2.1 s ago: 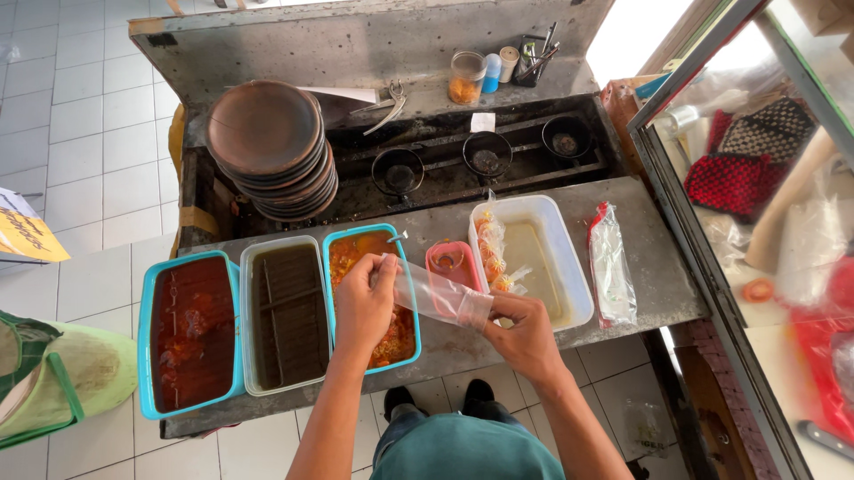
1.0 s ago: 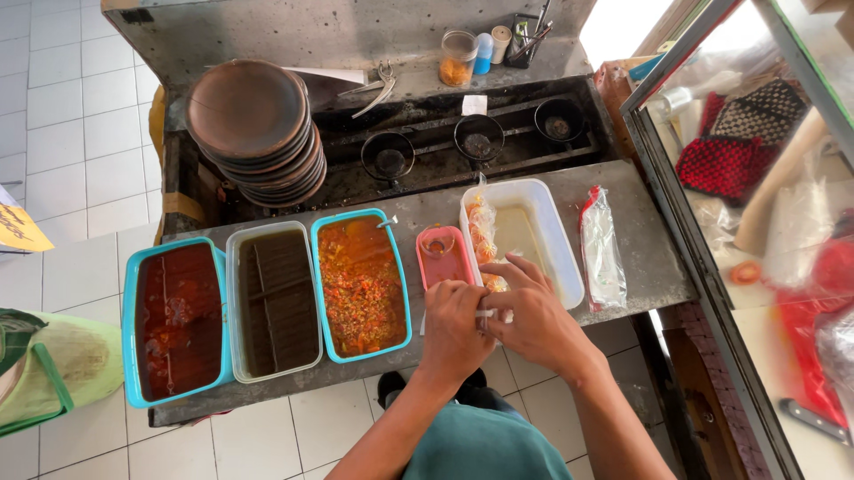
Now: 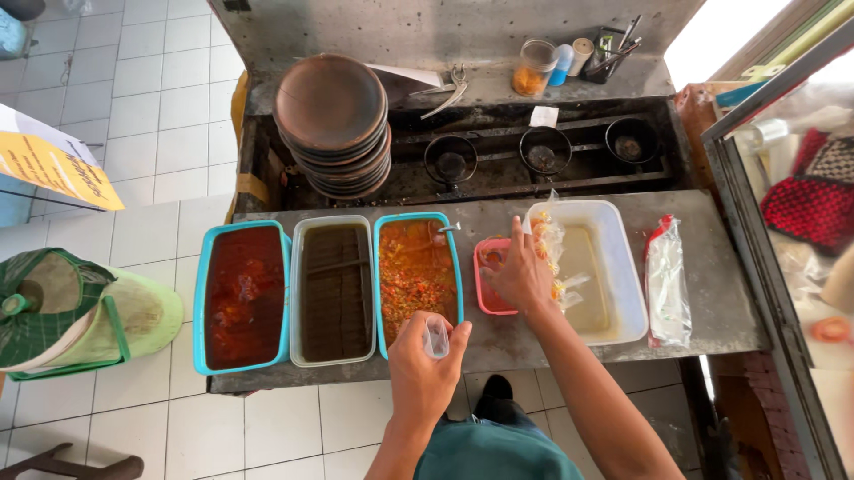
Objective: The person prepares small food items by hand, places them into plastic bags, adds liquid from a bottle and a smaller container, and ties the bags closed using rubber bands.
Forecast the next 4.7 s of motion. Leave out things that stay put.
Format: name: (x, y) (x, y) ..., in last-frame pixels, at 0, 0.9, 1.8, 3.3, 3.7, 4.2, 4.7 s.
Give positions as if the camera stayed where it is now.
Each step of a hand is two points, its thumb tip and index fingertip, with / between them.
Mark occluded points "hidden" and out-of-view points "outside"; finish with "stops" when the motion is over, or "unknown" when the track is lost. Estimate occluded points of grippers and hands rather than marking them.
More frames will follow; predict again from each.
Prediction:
small clear plastic bag: (436, 337) (411, 320) (468, 290) hidden hidden hidden hidden
clear cut bottle-top funnel: (492, 260) (495, 291) (514, 301) (450, 348) (440, 356) (390, 333) (302, 289)
left hand: (467, 324)/(447, 335) (444, 316)/(423, 317) (482, 283)/(474, 276) (469, 349)/(448, 351) (466, 358)/(450, 350) (422, 337)/(411, 337) (339, 307)/(327, 310)
right hand: (485, 272)/(521, 217) (491, 305)/(515, 276) (549, 319)/(534, 291) (478, 246)/(480, 216) (461, 231)/(459, 186) (449, 232)/(461, 236) (426, 252)/(435, 255)

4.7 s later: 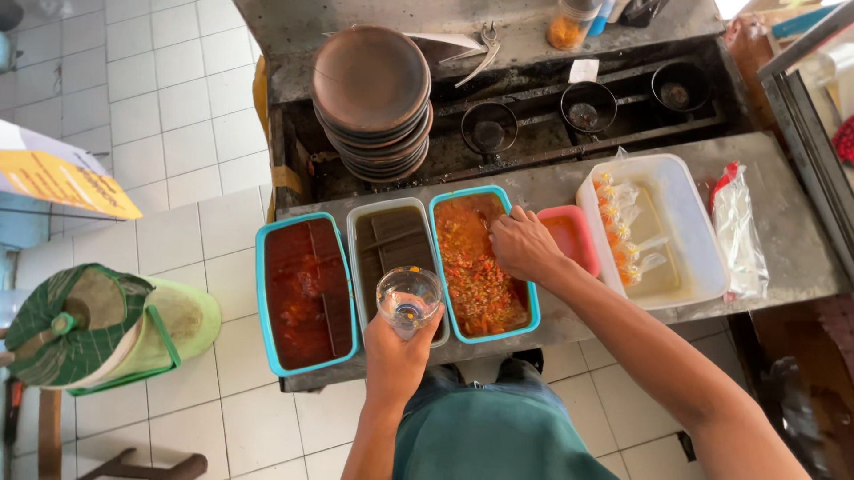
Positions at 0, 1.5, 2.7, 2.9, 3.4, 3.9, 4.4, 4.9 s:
small clear plastic bag: hidden (326, 254) (330, 263) (334, 272) (307, 282) (318, 273) (333, 260) (372, 256)
clear cut bottle-top funnel: (408, 297) (429, 233) (430, 233) (432, 240) (404, 242) (414, 238) (429, 230) (464, 234)
left hand: (440, 310)/(425, 314) (395, 233)/(398, 223) (410, 246)/(399, 226) (414, 257)/(403, 236) (389, 262)/(375, 241) (399, 256)/(386, 235) (399, 240)/(397, 225) (445, 249)/(439, 227)
right hand: (492, 238)/(500, 239) (516, 230)/(521, 230) (523, 225)/(527, 224) (514, 223)/(521, 223) (510, 223)/(516, 225) (511, 223)/(518, 225) (517, 222)/(519, 219) (515, 227)/(523, 227)

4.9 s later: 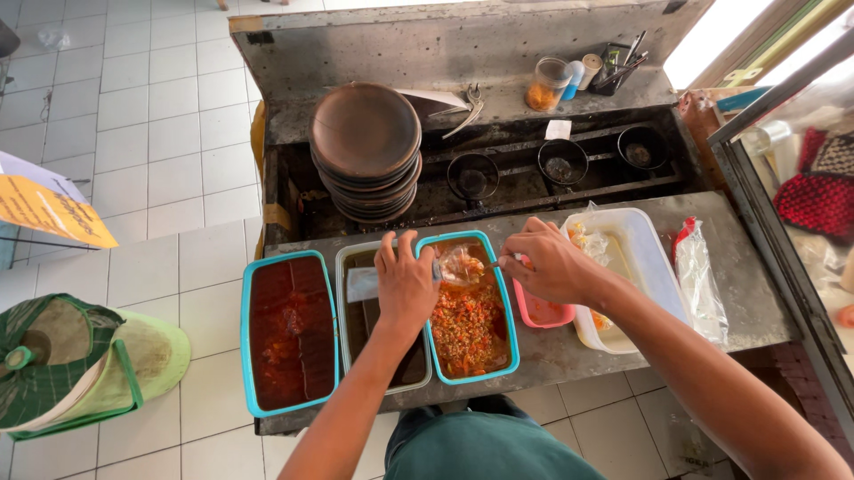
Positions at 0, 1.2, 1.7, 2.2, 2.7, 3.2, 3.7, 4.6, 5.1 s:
clear cut bottle-top funnel: (452, 268) (482, 269) (397, 278) (379, 283) (384, 283) (388, 283) (383, 286) (418, 269) (457, 269)
metal spoon: (490, 265) (501, 271) (500, 247) (492, 264) (486, 276) (490, 274) stops
left hand: (434, 282)/(429, 260) (485, 282)/(474, 259) (425, 281)/(392, 251) (409, 284)/(374, 256) (413, 284)/(383, 258) (418, 284)/(388, 258) (412, 288)/(382, 262) (388, 270)/(386, 261) (432, 291)/(427, 268)
right hand: (502, 264)/(509, 264) (534, 306)/(537, 297) (512, 260)/(522, 257) (485, 277)/(492, 275) (486, 273)/(491, 279) (499, 272)/(503, 276) (492, 261)/(497, 265) (496, 262)/(500, 263) (493, 273)/(499, 271)

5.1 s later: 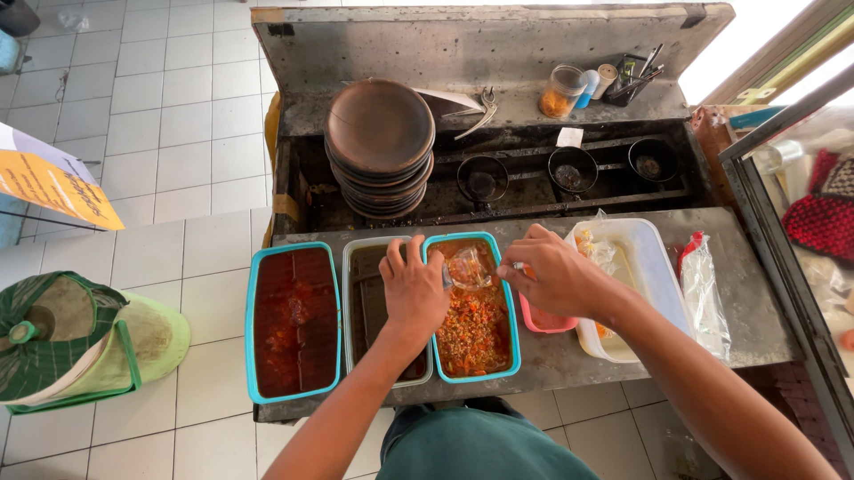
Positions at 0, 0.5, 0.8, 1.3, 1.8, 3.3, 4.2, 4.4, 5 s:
clear cut bottle-top funnel: (464, 269) (474, 263) (484, 258) (489, 263) (487, 259) (394, 244) (469, 264) stops
metal spoon: (496, 269) (495, 267) (507, 253) (512, 265) (509, 261) (490, 267) (495, 276) (486, 266) (491, 268)
left hand: (437, 290)/(435, 267) (480, 280)/(460, 252) (492, 278)/(479, 240) (501, 284)/(492, 248) (500, 280)/(482, 237) (412, 252)/(385, 225) (456, 286)/(443, 267) (467, 277)/(447, 251) (484, 268)/(463, 245)
right hand: (501, 274)/(507, 273) (533, 315)/(531, 297) (544, 309)/(527, 285) (561, 317)/(544, 304) (533, 289)/(538, 280) (499, 268)/(506, 276) (507, 284)/(515, 285) (502, 298)/(506, 286) (524, 321)/(517, 301)

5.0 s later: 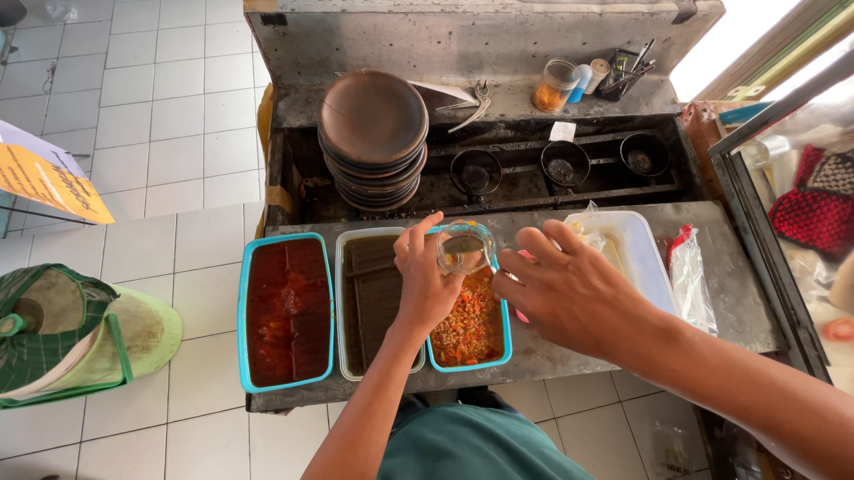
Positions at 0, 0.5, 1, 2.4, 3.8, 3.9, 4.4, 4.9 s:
small clear plastic bag: hidden hidden (406, 286) hidden hidden hidden (480, 301) (460, 291)
clear cut bottle-top funnel: (463, 249) (429, 242) (373, 236) (491, 289) (492, 290) (495, 292) (520, 275) (555, 287)
metal spoon: (486, 256) (510, 225) (494, 266) hidden hidden hidden hidden (493, 257)
left hand: (479, 258)/(458, 235) (459, 256)/(441, 230) (414, 247)/(401, 214) (504, 298)/(492, 274) (502, 308)/(497, 283) (507, 312)/(498, 284) (512, 303)/(507, 294) (488, 293)/(487, 300)
right hand: (518, 308)/(512, 289) (539, 245)/(548, 241) (502, 270)/(506, 264) (478, 322)/(550, 242) (489, 319)/(548, 227) (493, 319)/(546, 227) (525, 302)/(569, 211) (544, 298)/(604, 279)

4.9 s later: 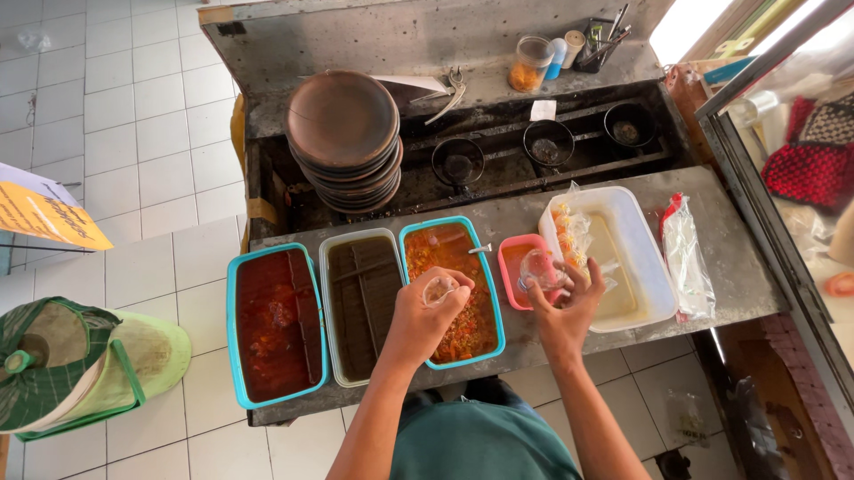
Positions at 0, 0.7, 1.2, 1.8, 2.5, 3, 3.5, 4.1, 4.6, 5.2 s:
small clear plastic bag: (438, 289) (453, 297) (463, 298) (459, 298) (452, 313) (472, 321) (554, 323) (613, 292) (558, 295) (537, 289)
clear cut bottle-top funnel: (539, 273) (532, 288) (526, 285) (526, 285) (526, 285) (526, 285) hidden hidden hidden hidden
left hand: (466, 289)/(467, 295) (481, 296)/(472, 304) (487, 300)/(478, 298) (433, 298)/(442, 298) (439, 314)/(438, 315) (469, 308)/(464, 312) (550, 311)/(541, 316) (603, 291)/(588, 284) (544, 295)/(543, 295) (517, 297)/(522, 299)
right hand: (530, 284)/(589, 259) (519, 305)/(568, 284) (469, 338)/(485, 296) (445, 299)/(438, 290) (429, 313)/(439, 302) (451, 323)/(447, 303) (567, 329)/(549, 298) (598, 307)/(585, 295) (561, 301)/(563, 274) (546, 295)/(549, 271)

